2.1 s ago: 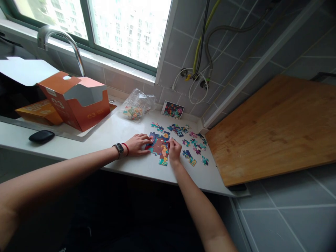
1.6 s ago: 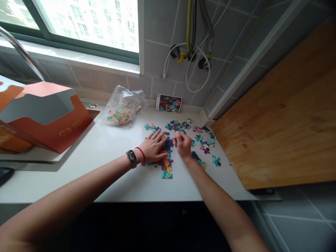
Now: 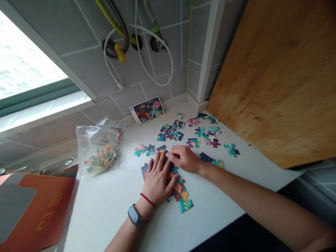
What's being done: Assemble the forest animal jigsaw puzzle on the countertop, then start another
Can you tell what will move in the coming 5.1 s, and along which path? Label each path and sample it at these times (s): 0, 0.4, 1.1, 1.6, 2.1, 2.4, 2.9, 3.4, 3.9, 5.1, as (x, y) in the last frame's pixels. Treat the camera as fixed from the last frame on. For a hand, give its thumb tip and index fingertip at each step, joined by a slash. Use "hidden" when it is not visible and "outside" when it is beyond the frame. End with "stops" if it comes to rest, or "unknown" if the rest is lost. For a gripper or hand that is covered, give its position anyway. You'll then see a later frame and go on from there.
blue jigsaw piece with teal leaf pattern: (171, 133) (171, 133) (171, 133) (171, 134) (170, 137) (163, 147) (158, 157) (157, 156) stops
left hand: (176, 174)/(172, 156) (175, 174)/(173, 156) (176, 173)/(173, 157) (173, 172)/(173, 162) (171, 170)/(171, 162) (162, 164)/(158, 153) (153, 161)/(154, 155) (152, 161)/(154, 156) (149, 160)/(150, 155) (149, 160)/(150, 154)
right hand: (167, 153)/(172, 163) (177, 144)/(174, 133) (174, 140)/(170, 131) (174, 138)/(170, 130) (171, 139)/(168, 135) (163, 145)/(167, 144) (159, 154)/(165, 154) (159, 154)/(160, 150) (159, 155)/(161, 152) (160, 155)/(164, 150)

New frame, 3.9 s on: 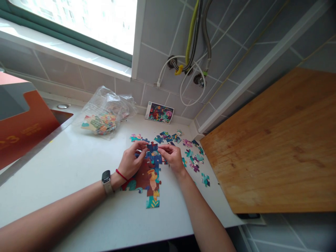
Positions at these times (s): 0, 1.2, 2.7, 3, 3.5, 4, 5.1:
blue jigsaw piece with teal leaf pattern: (153, 148) (152, 149) (165, 169) (165, 170) (182, 166) (171, 165) (173, 163)
left hand: (147, 148)/(148, 145) (148, 148)/(149, 144) (156, 175)/(161, 175) stops
right hand: (157, 149)/(157, 148) (157, 150)/(160, 148) (164, 166)/(166, 166) (163, 167)/(166, 165) (177, 147)/(177, 152) (176, 150)/(176, 149) (169, 169)/(169, 157)

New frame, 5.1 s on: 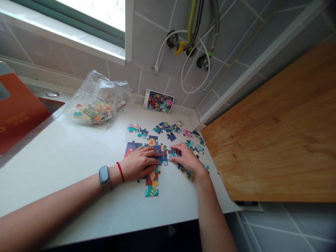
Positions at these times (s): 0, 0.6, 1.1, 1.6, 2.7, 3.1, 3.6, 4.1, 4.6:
blue jigsaw piece with teal leaf pattern: (173, 153) (174, 153) (173, 156) (167, 151) (164, 148) stops
right hand: (169, 159)/(168, 147) (169, 160)/(169, 148) (171, 154)/(171, 151) (169, 146)/(172, 147) (168, 146)/(168, 143) (168, 147)/(167, 143) (167, 147)/(167, 144) (166, 150)/(164, 141) (166, 149)/(164, 140)

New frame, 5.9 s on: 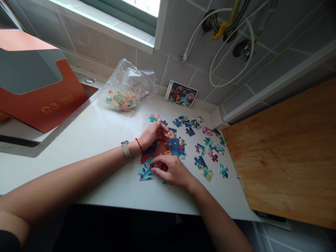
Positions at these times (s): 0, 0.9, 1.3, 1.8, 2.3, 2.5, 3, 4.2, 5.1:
right hand: (151, 171)/(150, 166) (149, 182)/(151, 168) (146, 186)/(154, 169) (141, 184)/(150, 178) (151, 180)/(146, 176) (147, 183)/(145, 174) (146, 183)/(144, 172) (150, 182)/(149, 162) (147, 185)/(144, 166)

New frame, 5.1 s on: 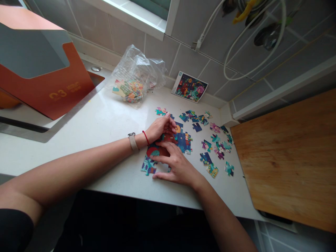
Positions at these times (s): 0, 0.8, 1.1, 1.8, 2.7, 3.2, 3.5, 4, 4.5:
blue jigsaw piece with teal leaf pattern: (149, 166) (148, 166) (148, 166) (149, 164) (154, 161) (158, 170) (157, 168) (160, 168) (160, 169)
right hand: (152, 177)/(150, 159) (152, 175)/(150, 158) (152, 174)/(150, 158) (153, 173)/(153, 159) (151, 172)/(153, 153) (162, 177)/(157, 163) (163, 175)/(157, 162) (165, 177)/(162, 165) (168, 183)/(162, 164)

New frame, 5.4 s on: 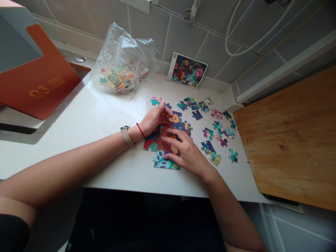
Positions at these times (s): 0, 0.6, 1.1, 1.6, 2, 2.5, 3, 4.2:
left hand: (166, 95)/(172, 116) (165, 95)/(171, 116) (167, 96)/(171, 116) (170, 101)/(172, 118) (184, 130)/(176, 137) (183, 136)/(176, 140) stops
right hand: (165, 155)/(161, 139) (161, 158)/(159, 139) (180, 130)/(177, 129) (183, 127)/(180, 129) stops

